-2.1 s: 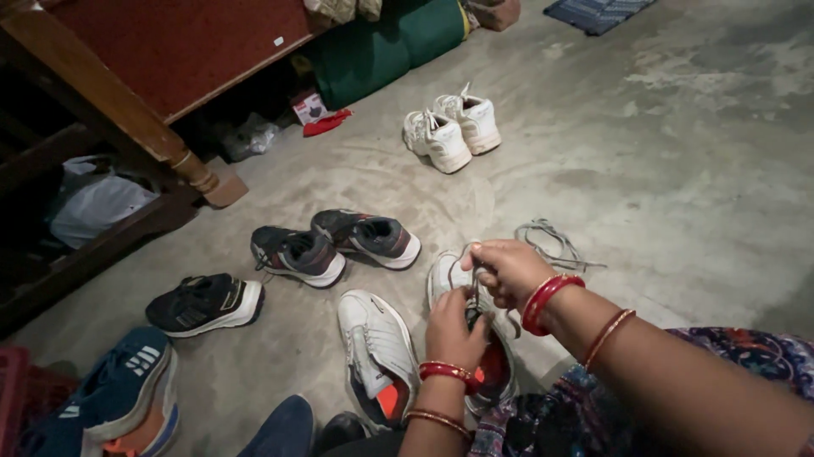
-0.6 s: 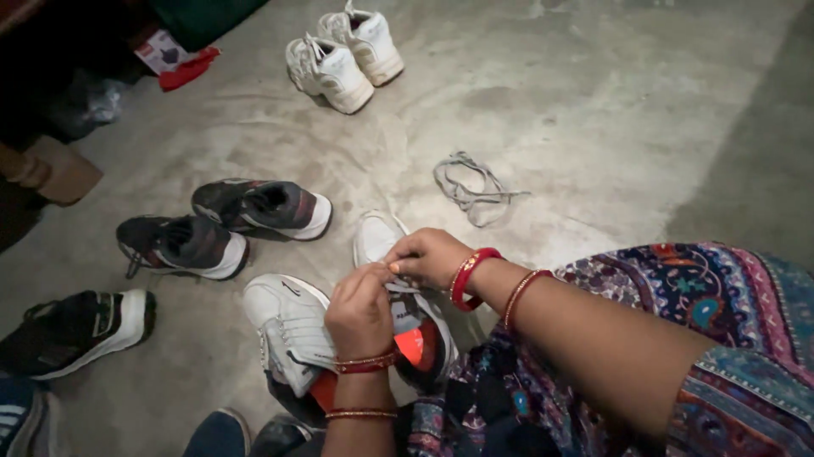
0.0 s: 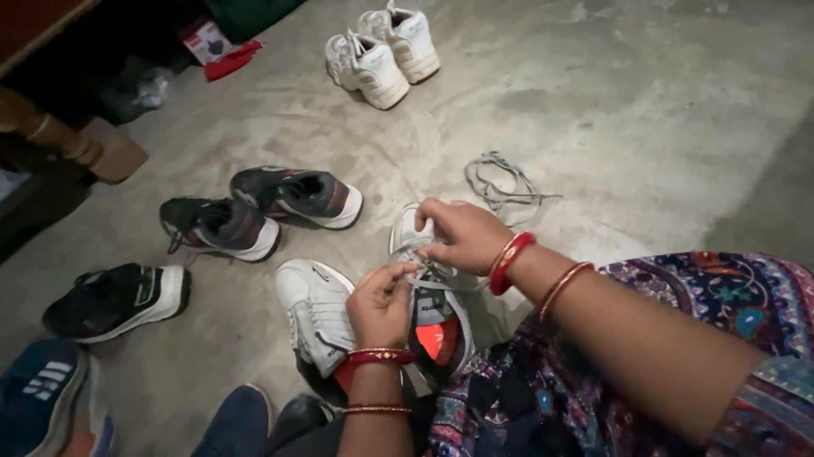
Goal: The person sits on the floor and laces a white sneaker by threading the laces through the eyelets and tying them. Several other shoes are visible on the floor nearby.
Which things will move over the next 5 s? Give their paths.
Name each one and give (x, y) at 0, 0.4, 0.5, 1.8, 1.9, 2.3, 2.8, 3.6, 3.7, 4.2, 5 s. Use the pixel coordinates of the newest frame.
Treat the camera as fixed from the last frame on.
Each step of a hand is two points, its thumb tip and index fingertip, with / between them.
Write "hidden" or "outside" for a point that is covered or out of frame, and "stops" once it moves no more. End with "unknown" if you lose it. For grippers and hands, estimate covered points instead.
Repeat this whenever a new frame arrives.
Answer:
left hand: (404, 280)/(409, 267) (405, 283)/(407, 270) (402, 283)/(404, 271) (400, 287)/(399, 284) (399, 288)/(403, 291) (398, 297)/(402, 304) (401, 261)/(406, 255) (423, 276)/(426, 273) (417, 273)/(422, 274) (401, 268)/(408, 265) (417, 275)/(415, 268)
right hand: (425, 252)/(425, 225) (436, 248)/(428, 207) (464, 230)/(461, 217) (441, 274)/(432, 263) (443, 274)/(436, 268) (455, 243)/(450, 230) (428, 259)/(431, 259) (410, 267)/(405, 265) (412, 271)/(402, 259) (424, 279)/(422, 271) (423, 275)/(427, 277)

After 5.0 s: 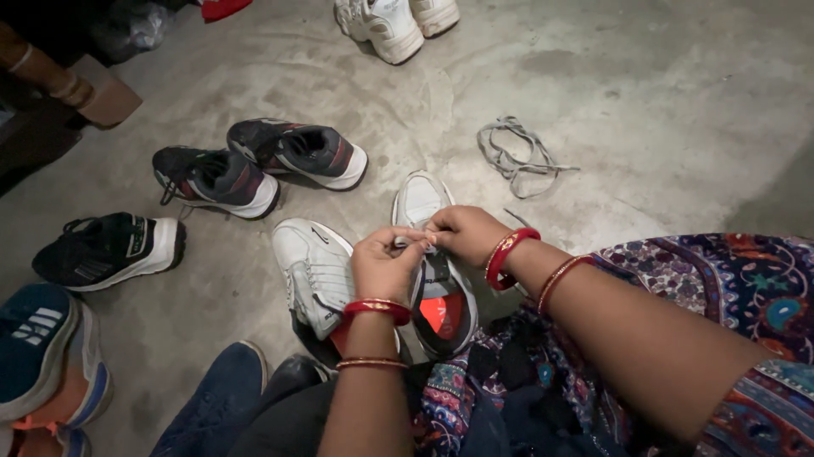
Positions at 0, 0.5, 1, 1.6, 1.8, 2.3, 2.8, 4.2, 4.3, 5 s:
white-grey sneaker with orange insole: (434, 263) (432, 261) (437, 253) (426, 238) (433, 220) (432, 217) (432, 226) (424, 184) (422, 165) (425, 95)
grey shoelace: (519, 155) (519, 155) (519, 155) (519, 155) (519, 155) (519, 155) (519, 155) (519, 155) (519, 155) (522, 124)
left hand: (425, 240)/(423, 233) (423, 234)/(410, 226) (428, 256)/(412, 261) (410, 259)/(388, 241) (413, 248)/(387, 225) (445, 255)/(434, 231) (429, 239)/(432, 234) (462, 253)/(421, 207) (451, 248)/(431, 201) (432, 149)/(433, 119)
right hand: (430, 241)/(434, 243) (429, 218)/(437, 242) (452, 203)/(460, 210) (465, 239)/(467, 230) (469, 220)/(476, 212) (455, 208)/(464, 199) (454, 177)/(455, 181) (467, 205)/(464, 174) (452, 188)/(452, 158) (486, 175)/(474, 159)

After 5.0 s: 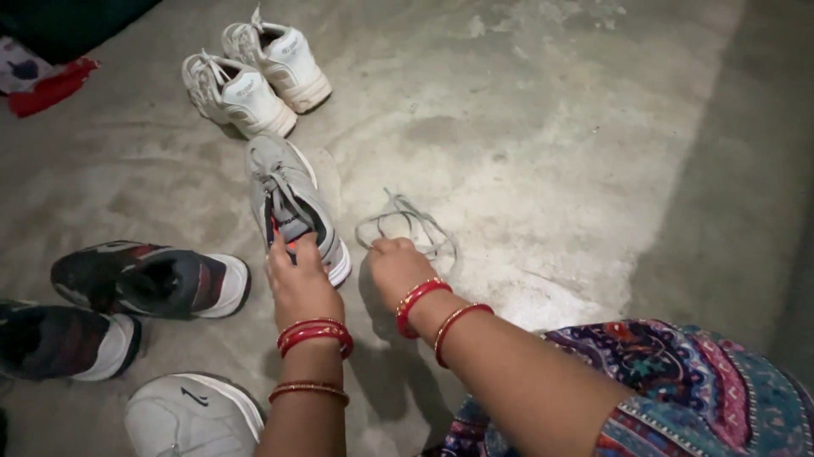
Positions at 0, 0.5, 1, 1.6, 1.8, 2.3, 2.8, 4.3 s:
white-grey sneaker with orange insole: (197, 425) (197, 425) (245, 411) (289, 359) (294, 352) (299, 400) (297, 391) (284, 385)
grey shoelace: (407, 228) (380, 293) (351, 326) (350, 316) (362, 286) (339, 405) (234, 418) (234, 391)
left hand: (317, 267)/(311, 234) (297, 368)/(255, 307) (252, 390)/(251, 360) (288, 333)/(278, 299) (306, 380)/(272, 327) (319, 374)/(270, 329) (127, 439)/(136, 425) (263, 375)/(266, 366)
right hand: (388, 274)/(372, 257) (327, 347)/(299, 296) (320, 376)/(275, 331) (364, 303)/(343, 262) (376, 270)/(371, 220) (336, 368)/(322, 371) (326, 315)/(319, 318) (281, 361)/(295, 345)

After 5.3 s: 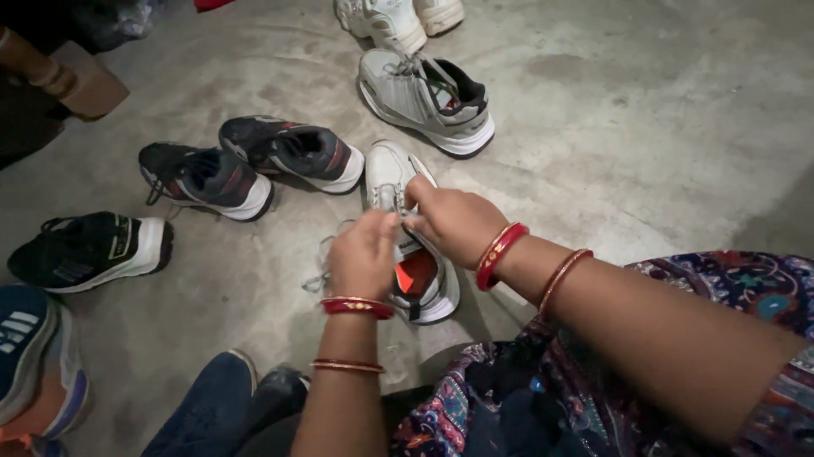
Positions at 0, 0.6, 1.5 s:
white-grey sneaker with orange insole: (407, 231) (417, 230) (425, 250)
grey shoelace: (333, 256) (338, 256) (386, 219)
left hand: (389, 214)/(387, 223) (402, 208)/(400, 212) (380, 223)/(383, 215)
right hand: (408, 221)/(416, 201) (410, 227)/(409, 208) (437, 275)/(432, 201)

